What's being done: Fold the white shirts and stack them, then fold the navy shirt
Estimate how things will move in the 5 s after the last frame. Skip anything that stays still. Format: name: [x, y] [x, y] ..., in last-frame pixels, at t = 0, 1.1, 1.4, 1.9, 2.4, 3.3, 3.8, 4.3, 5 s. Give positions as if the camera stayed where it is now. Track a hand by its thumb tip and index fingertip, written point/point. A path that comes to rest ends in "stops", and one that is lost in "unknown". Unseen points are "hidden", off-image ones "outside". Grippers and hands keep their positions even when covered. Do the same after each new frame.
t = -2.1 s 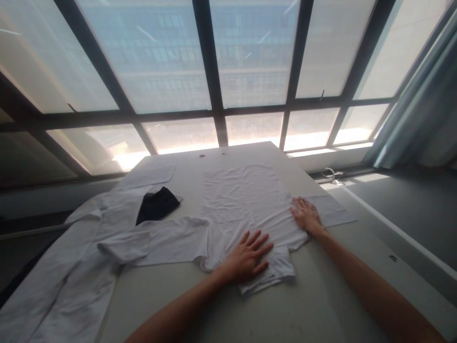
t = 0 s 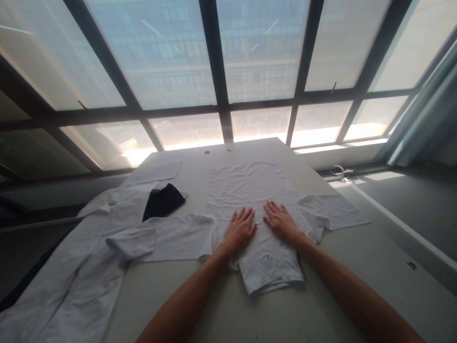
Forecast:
left hand: [255, 225]/[255, 212] [228, 224]/[223, 212] [224, 224]/[218, 213] [240, 232]/[241, 219] [239, 231]/[241, 218] [256, 220]/[252, 206] [231, 208]/[223, 200] [248, 213]/[247, 202] unknown

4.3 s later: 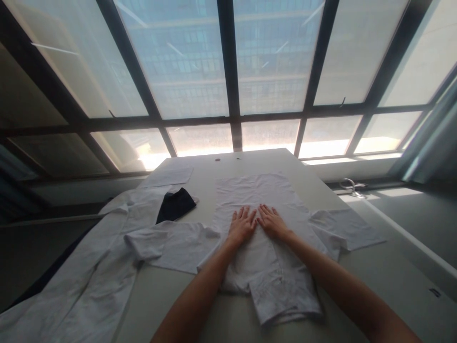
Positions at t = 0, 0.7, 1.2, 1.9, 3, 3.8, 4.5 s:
right hand: [257, 218]/[257, 208] [275, 205]/[275, 195] [275, 203]/[275, 194] [276, 202]/[276, 194] [275, 202]/[276, 194] [277, 205]/[277, 197] [257, 209]/[254, 201]

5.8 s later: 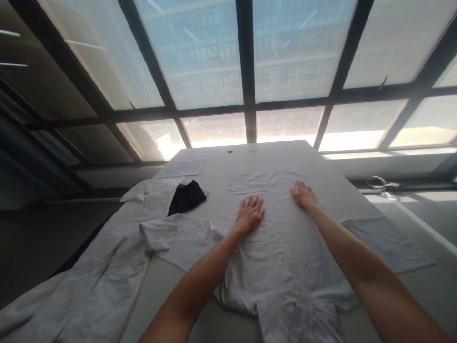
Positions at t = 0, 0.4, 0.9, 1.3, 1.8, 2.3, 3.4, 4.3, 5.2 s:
left hand: [264, 210]/[262, 200] [268, 209]/[266, 197] [250, 191]/[247, 184] [258, 189]/[256, 181] [261, 180]/[260, 175] [274, 187]/[272, 179] [276, 194]/[276, 185] [269, 188]/[266, 181] [272, 190]/[271, 180]
right hand: [292, 188]/[294, 182] [281, 194]/[281, 186] [282, 194]/[282, 186] [282, 193]/[281, 186] [281, 193]/[281, 186] [281, 193]/[282, 185] [277, 185]/[277, 179] [275, 187]/[275, 180] [262, 177]/[262, 174]

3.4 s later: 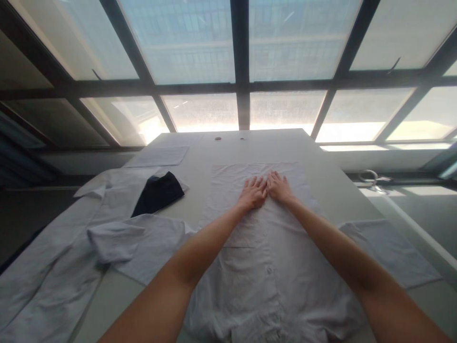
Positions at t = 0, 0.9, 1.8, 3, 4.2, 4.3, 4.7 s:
left hand: [267, 191]/[267, 180] [259, 184]/[256, 175] [262, 187]/[262, 174] [262, 186]/[260, 176] [262, 185]/[258, 173] [260, 184]/[256, 173] [227, 172]/[222, 166]
right hand: [269, 180]/[269, 173] [266, 182]/[266, 174] [252, 170]/[252, 167] [262, 178]/[259, 171] [272, 182]/[274, 175] [266, 186]/[267, 179] [266, 188]/[267, 178]

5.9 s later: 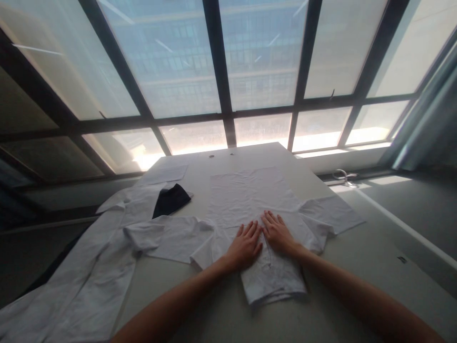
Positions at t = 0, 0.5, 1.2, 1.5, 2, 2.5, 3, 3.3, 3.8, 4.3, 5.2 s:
right hand: [263, 229]/[260, 217] [283, 218]/[284, 207] [261, 205]/[261, 195] [279, 190]/[283, 183] [261, 191]/[263, 184] [297, 192]/[296, 186] [351, 214]/[355, 210] [349, 215]/[349, 212] [325, 203]/[321, 196] [306, 209]/[300, 206] [303, 214]/[294, 209]

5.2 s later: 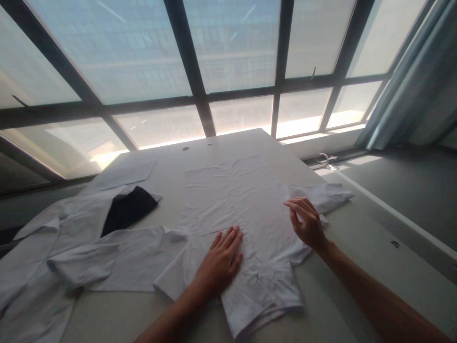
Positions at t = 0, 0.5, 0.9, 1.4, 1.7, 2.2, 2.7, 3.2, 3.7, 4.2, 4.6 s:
left hand: [240, 255]/[245, 234] [235, 257]/[242, 239] [237, 253]/[246, 236] [238, 250]/[246, 235] [238, 250]/[246, 234] [238, 250]/[246, 234] [240, 252]/[248, 236] [239, 193]/[249, 197] [242, 203]/[241, 200] [208, 173]/[206, 176] [194, 178]/[192, 180]
right hand: [292, 210]/[282, 206] [290, 214]/[280, 211] [292, 212]/[282, 209] [301, 203]/[292, 202] [339, 189]/[330, 185] [331, 197]/[336, 192] [331, 193]/[326, 188] [254, 214]/[247, 200] [307, 188]/[302, 188] [305, 192]/[298, 191] [296, 199]/[289, 193]

